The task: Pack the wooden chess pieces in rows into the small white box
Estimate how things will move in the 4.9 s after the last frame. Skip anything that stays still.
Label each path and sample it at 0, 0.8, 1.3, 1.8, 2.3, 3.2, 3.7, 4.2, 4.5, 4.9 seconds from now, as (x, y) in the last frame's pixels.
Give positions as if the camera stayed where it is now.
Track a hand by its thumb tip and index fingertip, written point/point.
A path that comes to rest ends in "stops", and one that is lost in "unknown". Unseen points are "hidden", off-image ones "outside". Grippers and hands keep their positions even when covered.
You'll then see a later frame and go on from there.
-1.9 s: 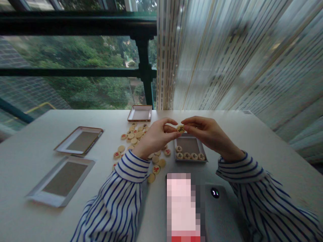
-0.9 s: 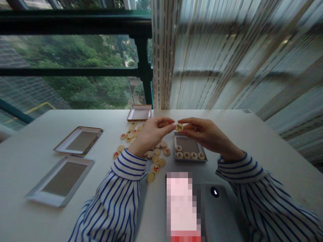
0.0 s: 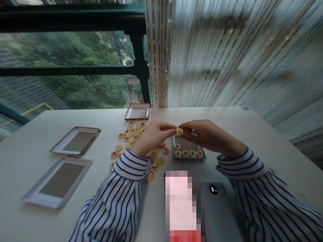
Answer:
round wooden chess piece with black character: (180, 132) (184, 145) stops
left hand: (178, 130)/(178, 130) (173, 134)/(172, 131) (174, 135)/(172, 132) (174, 135)/(172, 132) (173, 135)/(172, 132) (159, 125)/(159, 121) (150, 140)/(151, 138) (151, 148)/(149, 142) stops
right hand: (182, 135)/(178, 132) (187, 146)/(186, 147) (188, 147)/(185, 147) (190, 147)/(185, 150) (189, 147)/(185, 149) (184, 133)/(185, 137) (174, 140)/(173, 140) (168, 146)/(164, 141) stops

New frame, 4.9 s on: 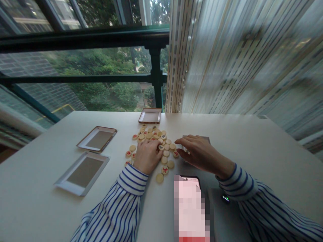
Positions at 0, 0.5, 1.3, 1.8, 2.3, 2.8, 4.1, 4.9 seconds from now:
round wooden chess piece with black character: (161, 147) (161, 146) (179, 141) (195, 140) (199, 139) (199, 137) (202, 144) (201, 152)
left hand: (162, 149)/(161, 147) (162, 148)/(161, 144) (178, 143)/(177, 137) (195, 144)/(193, 137) (199, 143)/(198, 137) (197, 140)/(195, 136) (189, 140)/(188, 138) (185, 142)/(186, 139)
right hand: (179, 150)/(175, 146) (180, 150)/(176, 144) (195, 135)/(192, 134) (199, 136)/(195, 137) (201, 138)/(196, 139) (201, 137)/(195, 136) (203, 147)/(200, 145) (204, 152)/(201, 152)

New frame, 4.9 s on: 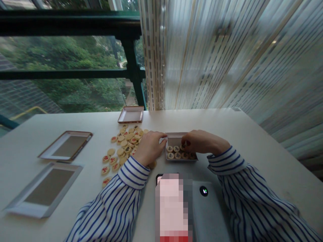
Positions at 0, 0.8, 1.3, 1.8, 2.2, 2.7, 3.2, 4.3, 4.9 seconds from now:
left hand: (167, 139)/(168, 137) (166, 139)/(167, 136) (166, 139)/(167, 136) (166, 139)/(167, 136) (166, 139)/(167, 136) (152, 127)/(152, 123) (137, 119)/(139, 117) (109, 137)/(112, 135) (119, 139)/(121, 137)
right hand: (185, 148)/(183, 148) (186, 148)/(183, 148) (187, 149)/(183, 149) (187, 149)/(183, 149) (188, 141)/(186, 142) (184, 128)/(183, 130) (180, 128)/(178, 131) (170, 136)/(167, 135) (167, 140)/(164, 137)

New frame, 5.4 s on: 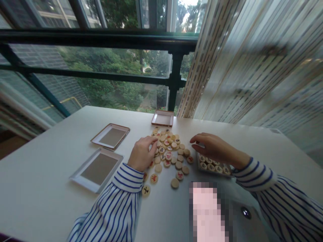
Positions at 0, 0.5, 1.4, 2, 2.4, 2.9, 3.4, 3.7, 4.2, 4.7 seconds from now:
round wooden chess piece with dark marking: (177, 141) (177, 141) (177, 141) (178, 140) (181, 139) (187, 140) hidden hidden hidden hidden
round wooden chess piece with red character: hidden hidden hidden hidden hidden hidden hidden (168, 141) (171, 136) (181, 134)
left hand: (156, 143)/(159, 140) (157, 145)/(159, 142) (162, 149)/(162, 145) stops
right hand: (194, 146)/(191, 144) (185, 142)/(183, 142) (180, 142)/(178, 140) (180, 145)/(175, 141) (183, 143)/(181, 140) (187, 142)/(186, 141) (173, 142)/(169, 139) (172, 142)/(167, 141) (174, 139)/(169, 137) (182, 137)/(179, 135)

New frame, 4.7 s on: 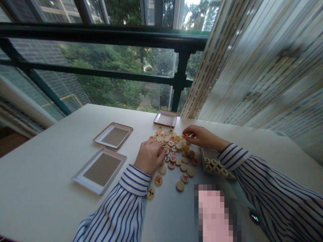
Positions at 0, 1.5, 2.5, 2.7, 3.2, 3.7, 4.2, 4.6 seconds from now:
round wooden chess piece with dark character: hidden (159, 144) (141, 144) (141, 145) hidden hidden hidden hidden
round wooden chess piece with black character: hidden hidden (159, 152) (159, 152) (159, 151) (156, 143) stops
left hand: (165, 150)/(166, 146) (160, 148)/(161, 142) (145, 145)/(144, 141) (146, 145)/(145, 141) (161, 154)/(161, 148) (157, 142)/(158, 141) (155, 139)/(157, 142) (151, 139)/(153, 141)
right hand: (187, 138)/(183, 136) (180, 137)/(179, 136) (173, 144)/(173, 144) (170, 146)/(168, 146) (168, 145)/(166, 145) (170, 144)/(168, 144) (160, 146)/(158, 140) (156, 147)/(156, 142)

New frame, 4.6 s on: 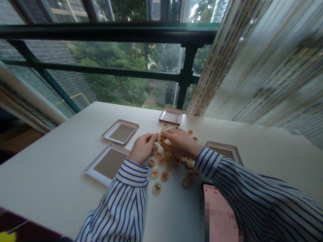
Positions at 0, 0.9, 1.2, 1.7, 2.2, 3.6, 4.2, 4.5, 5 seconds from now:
round wooden chess piece with black character: hidden hidden (166, 149) (166, 148) (167, 142) (209, 152) (227, 154) (233, 153) (238, 156)
right hand: (162, 144)/(161, 139) (163, 146)/(164, 144) (170, 153)/(167, 151) (169, 153)/(168, 151) (170, 146)/(170, 143) (212, 159)/(206, 149) (227, 161)/(220, 151) (235, 159)/(228, 151) (239, 161)/(233, 157)

